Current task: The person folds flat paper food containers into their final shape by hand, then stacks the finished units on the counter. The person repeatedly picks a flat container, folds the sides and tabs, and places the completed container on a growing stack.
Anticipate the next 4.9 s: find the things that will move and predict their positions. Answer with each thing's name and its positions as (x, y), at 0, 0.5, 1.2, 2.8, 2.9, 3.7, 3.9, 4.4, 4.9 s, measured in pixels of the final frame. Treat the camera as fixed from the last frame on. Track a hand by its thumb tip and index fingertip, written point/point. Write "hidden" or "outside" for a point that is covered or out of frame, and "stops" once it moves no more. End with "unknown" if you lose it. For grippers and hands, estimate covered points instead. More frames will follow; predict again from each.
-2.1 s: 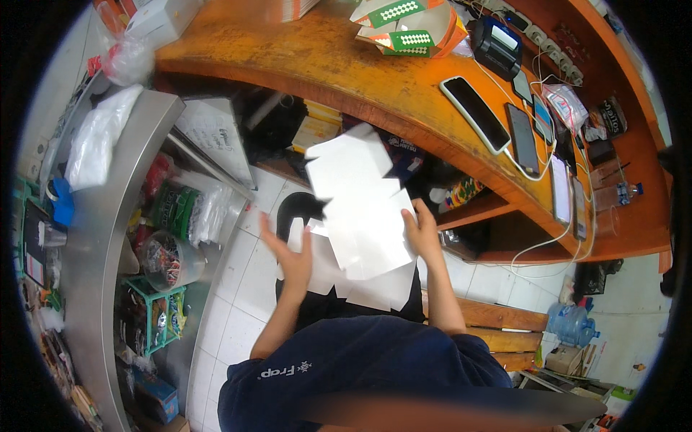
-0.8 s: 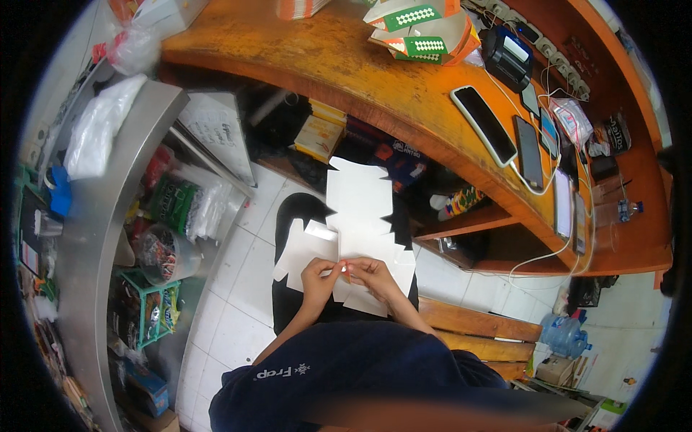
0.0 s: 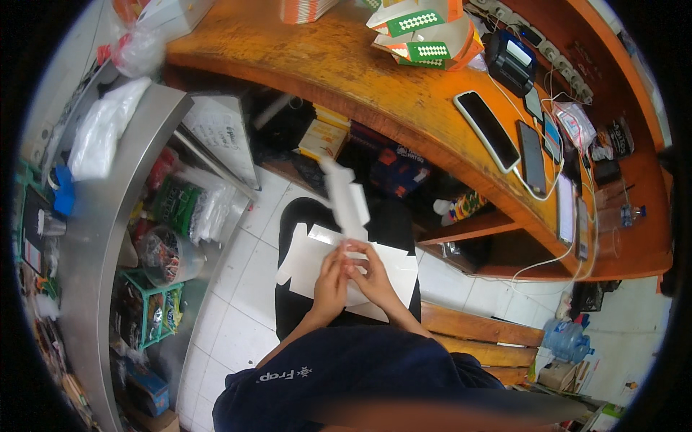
orange and green paper food container: (350, 221) (383, 265) (390, 290) (396, 258) (396, 257) (356, 265) (351, 249) (337, 259) (321, 244)
left hand: (344, 269)/(338, 249) (338, 263)/(339, 258) (355, 269)/(345, 250) (357, 263)/(355, 252) (358, 263)/(356, 252) (322, 237)/(309, 243) (331, 244)/(341, 225) (355, 259)/(353, 254) (334, 251)/(327, 237)
right hand: (348, 265)/(347, 251) (351, 270)/(351, 254) (366, 264)/(363, 257) (361, 262)/(363, 255) (362, 260)/(364, 253) (379, 251)/(388, 246) (366, 255)/(366, 249) (361, 254)/(365, 247) (350, 273)/(348, 249)

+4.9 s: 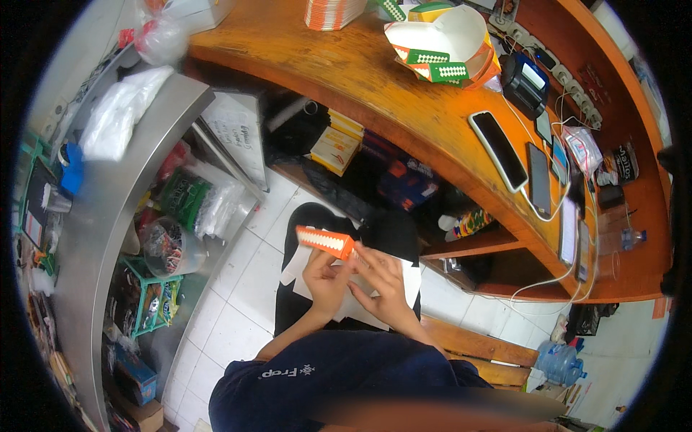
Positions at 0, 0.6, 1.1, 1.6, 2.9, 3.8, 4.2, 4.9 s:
orange and green paper food container: (330, 248) (326, 242) (329, 272) (350, 246) (356, 285) (512, 125) (517, 107) (517, 107)
left hand: (342, 256)/(337, 242) (353, 253)/(341, 236) (369, 276)/(361, 251) (373, 289)/(371, 280) (344, 279)/(343, 259) (349, 261)/(343, 228) (335, 271)/(334, 250) (299, 238)/(293, 222)
right hand: (356, 279)/(357, 255) (381, 262)/(385, 256) (368, 270)/(377, 260) (374, 268)/(377, 252) (385, 249)/(369, 246) (513, 215)/(523, 199) (368, 284)/(374, 260) (382, 272)/(383, 260)

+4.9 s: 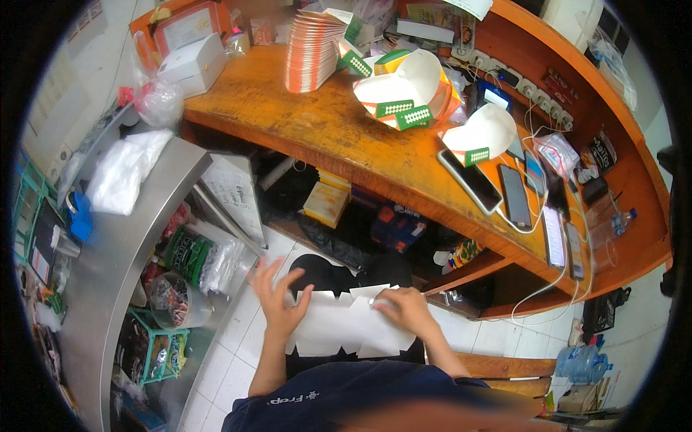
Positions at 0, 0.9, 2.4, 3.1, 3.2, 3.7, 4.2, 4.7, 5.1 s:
orange and green paper food container: (350, 322) (358, 283) (343, 276) (396, 301) (401, 294) (369, 304) (387, 301) (381, 302) (354, 310)
left hand: (298, 284)/(291, 269) (346, 306)/(341, 295) (344, 307)/(334, 287) (358, 312)/(353, 300) (371, 323)/(362, 300) (350, 312)/(353, 305) (352, 301)/(352, 296) (361, 308)/(363, 287) (335, 285)/(324, 287)
right hand: (378, 309)/(378, 298) (375, 313)/(380, 293) (349, 318)/(347, 302) (365, 303)/(361, 296) (367, 299)/(367, 293) (360, 310)/(369, 295) (357, 308)/(357, 305) (356, 310)/(358, 303) (378, 291)/(384, 289)

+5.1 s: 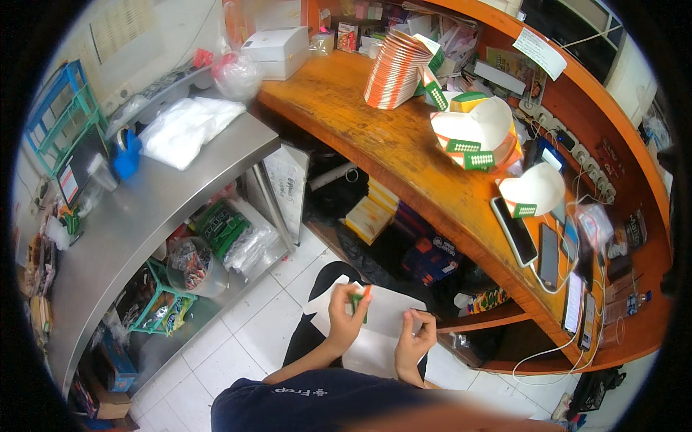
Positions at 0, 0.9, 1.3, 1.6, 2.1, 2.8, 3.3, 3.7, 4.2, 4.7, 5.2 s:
orange and green paper food container: (381, 324) (366, 316) (364, 317) (363, 314) (355, 298) (315, 298) (307, 325) (324, 290) (372, 308) (363, 326) (368, 339)
left hand: (366, 296)/(355, 295) (383, 318)/(383, 312) (384, 319)/(381, 310) (383, 314)/(380, 308) (358, 295)/(358, 286) (348, 300)/(331, 285) (334, 312)/(322, 293) (352, 321)/(341, 305) (369, 314)/(368, 317) (382, 338)/(377, 330) (353, 336)/(350, 318)
right hand: (405, 312)/(411, 312) (393, 315)/(392, 311) (392, 315)/(389, 311) (388, 311)/(389, 307) (373, 323)/(379, 304) (375, 292)/(373, 290) (326, 312)/(334, 298) (336, 290)/(339, 280) (388, 314)/(393, 310) (378, 331)/(380, 327) (387, 319)/(386, 308)

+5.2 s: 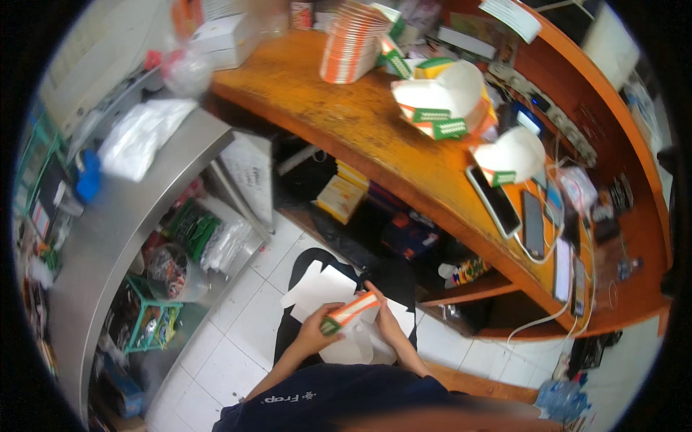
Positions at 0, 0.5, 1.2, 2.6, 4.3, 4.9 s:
orange and green paper food container: (510, 157) (510, 157) (510, 157) (510, 157) (510, 157) (503, 142)
orange and green paper food container: (353, 326) (353, 312) (342, 162) (329, 136) (362, 146) (352, 144)
orange and green paper food container: (438, 95) (438, 95) (481, 68) (361, 129) (367, 143) (354, 141)
orange and green paper food container: (448, 127) (448, 127) (448, 127) (425, 99) (372, 140) (358, 138)
orange and green paper food container: (480, 117) (480, 117) (480, 117) (480, 117) (384, 135) (366, 135)
left hand: (338, 325)/(332, 306) (348, 323)/(350, 321) (330, 158)/(327, 151) (352, 141)/(365, 148) (356, 125)/(345, 119) (326, 125)/(320, 120)
right hand: (369, 304)/(367, 291) (394, 270)/(403, 250) (484, 116)/(487, 109) (400, 151)/(403, 145) (386, 193)/(394, 180) (512, 164)/(514, 162)

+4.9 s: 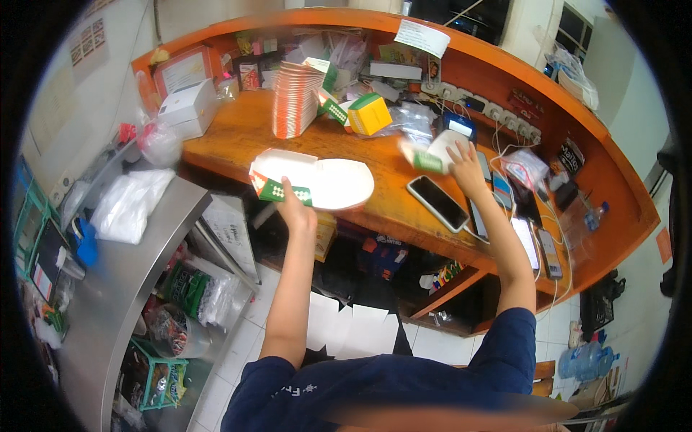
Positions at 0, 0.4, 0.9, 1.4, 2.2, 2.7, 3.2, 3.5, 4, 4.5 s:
orange and green paper food container: (435, 152) (338, 168) (341, 205) (348, 277) (325, 286) (303, 272) (287, 212) (316, 225) hidden hidden
orange and green paper food container: (308, 188) (301, 180) (324, 190) (332, 238) hidden hidden hidden hidden hidden hidden
orange and green paper food container: (310, 185) (315, 198) (324, 220) (335, 248) hidden hidden hidden hidden hidden hidden
orange and green paper food container: (311, 181) (317, 198) (326, 224) (338, 258) hidden hidden hidden hidden hidden hidden
orange and green paper food container: (314, 178) (320, 196) (330, 226) (345, 267) hidden hidden hidden hidden hidden hidden
yellow and green paper food container: (369, 113) (369, 113) (369, 113) (369, 113) (369, 113) (380, 98) (326, 216) (333, 274) (322, 270) (271, 259)
left hand: (284, 177)/(279, 173) (316, 179)/(297, 177) (330, 212)/(321, 196) (342, 291)/(335, 254) (319, 294)/(323, 281) (291, 266)/(297, 264) (286, 234)/(303, 233) (301, 247)/(322, 246) (296, 271)/(317, 262) (248, 265)/(260, 258)
right hand: (450, 168)/(452, 167) (347, 202)/(346, 194) (363, 226)/(378, 192) (362, 267)/(369, 238) (333, 181)/(338, 180) (377, 122)/(378, 117) (361, 271)/(351, 267) (353, 321)/(341, 315) (356, 321)/(336, 323) (358, 128)/(357, 115)

